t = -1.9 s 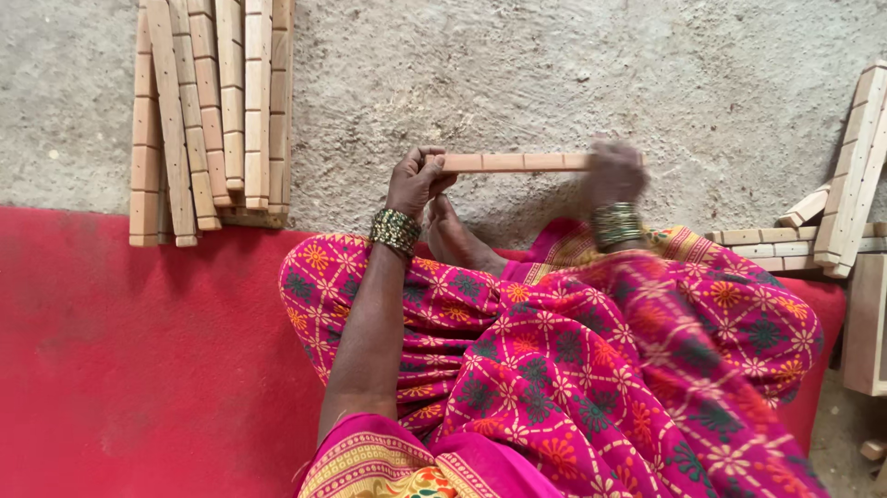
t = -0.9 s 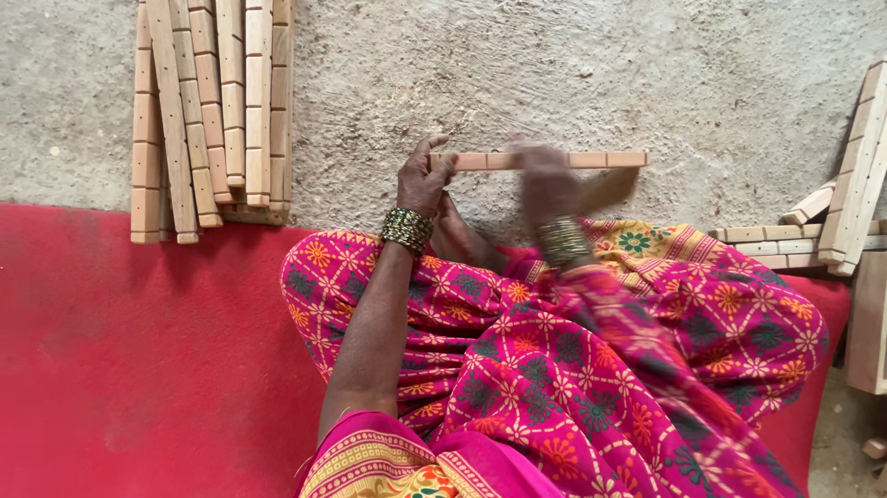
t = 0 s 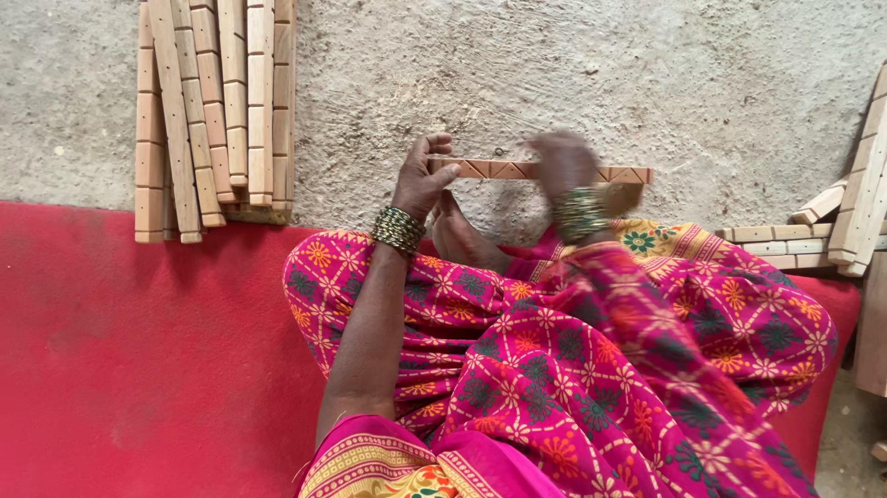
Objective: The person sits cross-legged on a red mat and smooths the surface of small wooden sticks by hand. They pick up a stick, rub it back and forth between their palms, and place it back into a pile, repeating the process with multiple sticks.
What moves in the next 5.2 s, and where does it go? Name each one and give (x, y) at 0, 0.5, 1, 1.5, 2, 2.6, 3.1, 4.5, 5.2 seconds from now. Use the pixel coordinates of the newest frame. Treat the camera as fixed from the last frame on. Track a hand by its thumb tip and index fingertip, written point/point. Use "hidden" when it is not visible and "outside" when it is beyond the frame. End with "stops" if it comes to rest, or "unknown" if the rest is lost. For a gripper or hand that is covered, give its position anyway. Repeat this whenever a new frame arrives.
grooved pinkish wooden stick: (538, 172) (544, 175) (263, 76) (211, 79) (213, 85) stops
grooved pale wooden stick: (872, 166) (872, 166) (872, 166) (872, 166) (872, 166) (867, 147) (652, 147) (558, 145) (550, 141)
small reddish-brown sandpaper piece: (541, 144) (628, 167) (640, 160) (634, 157) (831, 201) (752, 211) (546, 185) (510, 146) (470, 153)
left hand: (460, 166)/(451, 138) (452, 154)/(445, 132) (242, 147)/(239, 151) (212, 170)/(166, 204) (240, 166)/(210, 176) (257, 158)/(234, 161) (437, 146)/(436, 135) (460, 158)/(463, 151) (446, 151)/(446, 142)
right hand: (531, 145)/(529, 140) (624, 171)/(624, 173) (653, 163)/(654, 149) (643, 164)/(648, 146) (745, 211)/(745, 200) (765, 221)/(765, 214) (557, 193)/(550, 182) (512, 139)/(511, 126) (487, 151)/(483, 143)

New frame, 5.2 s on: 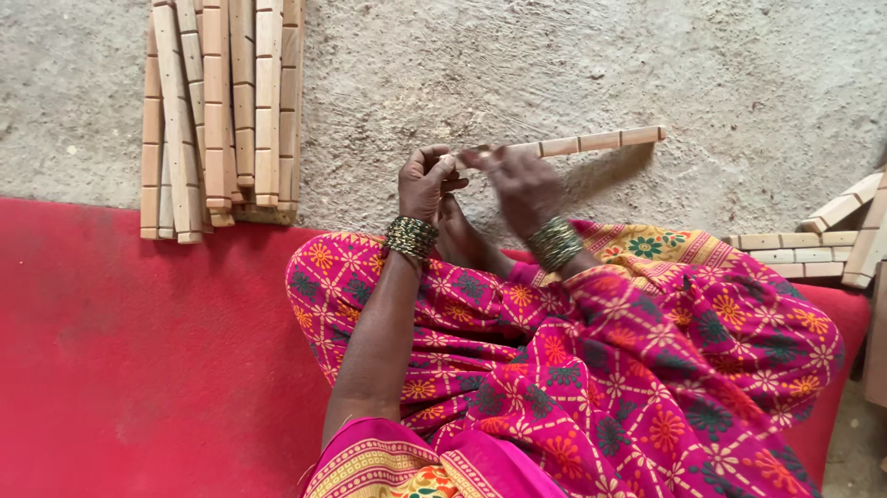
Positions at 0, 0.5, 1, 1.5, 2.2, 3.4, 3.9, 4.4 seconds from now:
small reddish-brown sandpaper piece: (474, 158) (621, 131) (533, 143) (610, 127) (462, 144) (564, 136) (651, 127) (548, 140)
left hand: (451, 156)/(451, 147) (462, 162)/(460, 139) (458, 165)/(447, 139) (462, 167)/(459, 143) (463, 161)/(457, 146) (472, 173)/(463, 156) (476, 170)/(468, 150) (471, 174)/(466, 157)
right hand: (492, 156)/(488, 148) (621, 113)/(626, 113) (537, 129)/(519, 114) (619, 111)/(622, 108) (474, 139)/(465, 128) (552, 130)/(543, 112) (657, 125)/(658, 120) (548, 138)/(545, 130)

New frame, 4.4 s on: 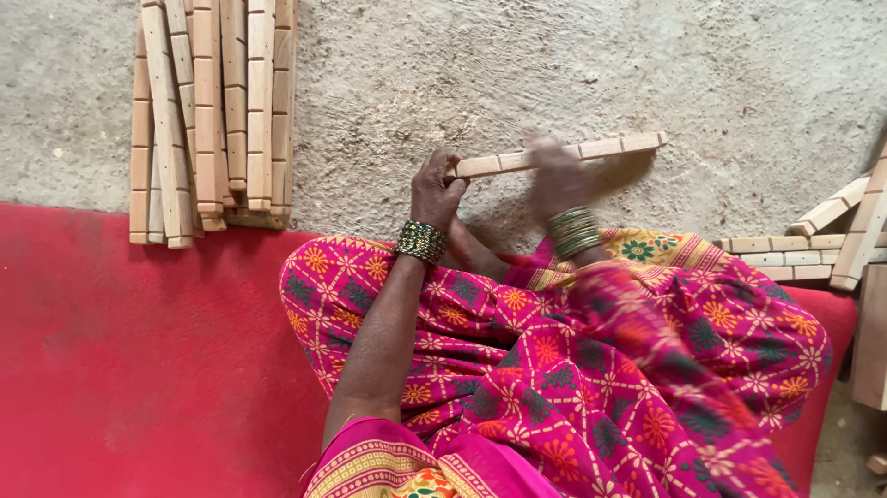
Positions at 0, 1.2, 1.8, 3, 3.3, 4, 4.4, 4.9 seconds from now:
small reddish-brown sandpaper piece: (538, 145) (512, 167) (579, 155) (580, 161) (597, 166) (535, 154) (633, 141) (612, 176)
right hand: (538, 144)/(535, 135) (533, 162)/(522, 154) (587, 154)/(589, 145) (599, 190)/(590, 158) (621, 137)/(629, 123) (521, 171)/(506, 165) (610, 141)/(593, 127) (556, 144)/(546, 159)

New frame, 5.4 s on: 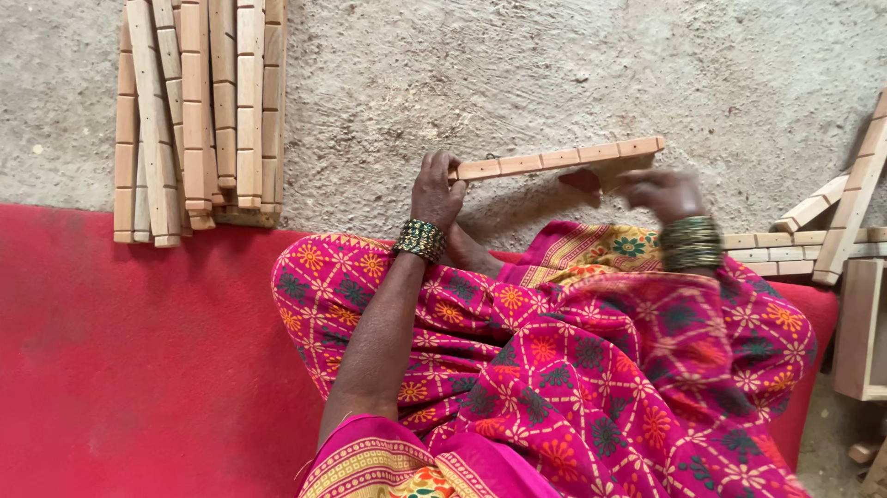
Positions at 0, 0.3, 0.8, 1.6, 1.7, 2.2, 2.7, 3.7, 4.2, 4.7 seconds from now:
small reddish-brown sandpaper piece: (581, 181) (568, 173) (647, 123) (642, 131) (638, 135) (644, 135) (654, 142) (671, 149) (637, 138) (501, 158)
right hand: (624, 184)/(619, 174) (572, 181)/(563, 181) (644, 107)/(648, 104) (634, 119)/(631, 114) (636, 122)/(641, 121) (642, 117)/(649, 121) (473, 167)/(462, 161) (668, 131)/(684, 117) (623, 121)/(630, 117) (493, 147)/(480, 134)

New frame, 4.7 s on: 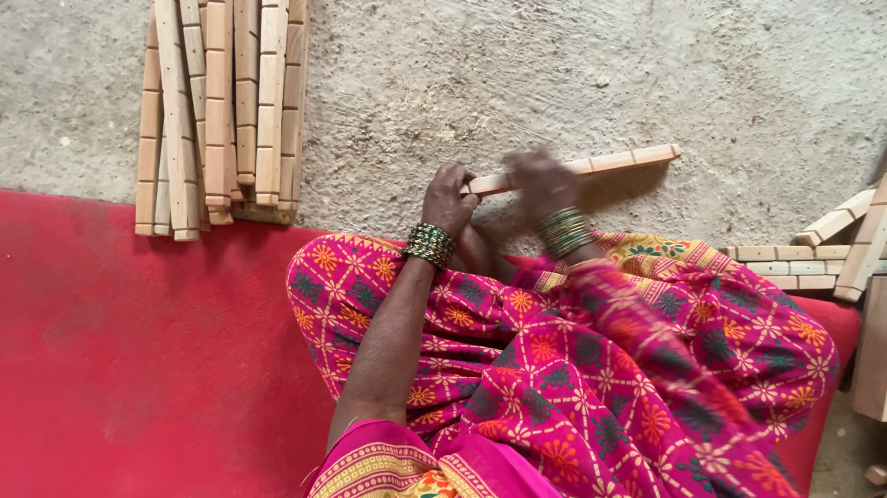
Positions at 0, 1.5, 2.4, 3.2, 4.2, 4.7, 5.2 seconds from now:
small reddish-brown sandpaper piece: (518, 163) (592, 163) (663, 161) (531, 149) (658, 150) (685, 153) (465, 176)
left hand: (475, 193)/(471, 177) (475, 193)/(473, 170) (468, 190)/(462, 173) (481, 171)/(468, 152) stops
right hand: (510, 153)/(498, 139) (577, 153)/(578, 143) (657, 144)/(658, 138) (525, 138)/(531, 137) (661, 141)/(665, 125) (673, 138)/(677, 126) (486, 186)/(474, 152)

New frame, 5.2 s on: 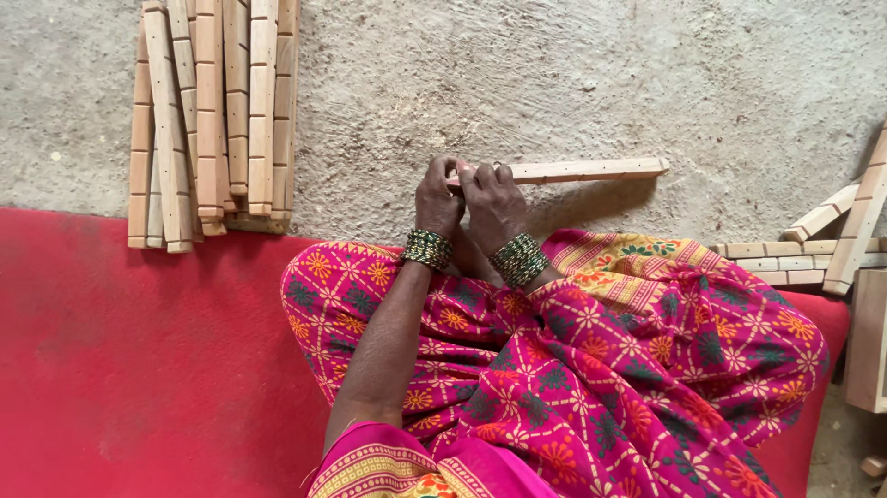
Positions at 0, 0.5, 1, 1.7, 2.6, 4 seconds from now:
grooved pale wooden stick: (560, 172) (556, 171) (558, 166) (553, 163) (548, 164) (550, 152)
small reddish-brown sandpaper piece: (456, 181) (646, 159) (595, 158) (596, 152) (449, 173) (512, 150)
left hand: (470, 177)/(456, 159) (471, 182)/(456, 163) (473, 171)/(462, 157) (468, 163)/(457, 156) (444, 159)/(440, 185) (453, 161)/(445, 182)
right hand: (477, 191)/(465, 157) (631, 143)/(646, 137) (600, 142)/(603, 147) (605, 151)/(602, 136) (479, 184)/(462, 156) (527, 161)/(519, 143)

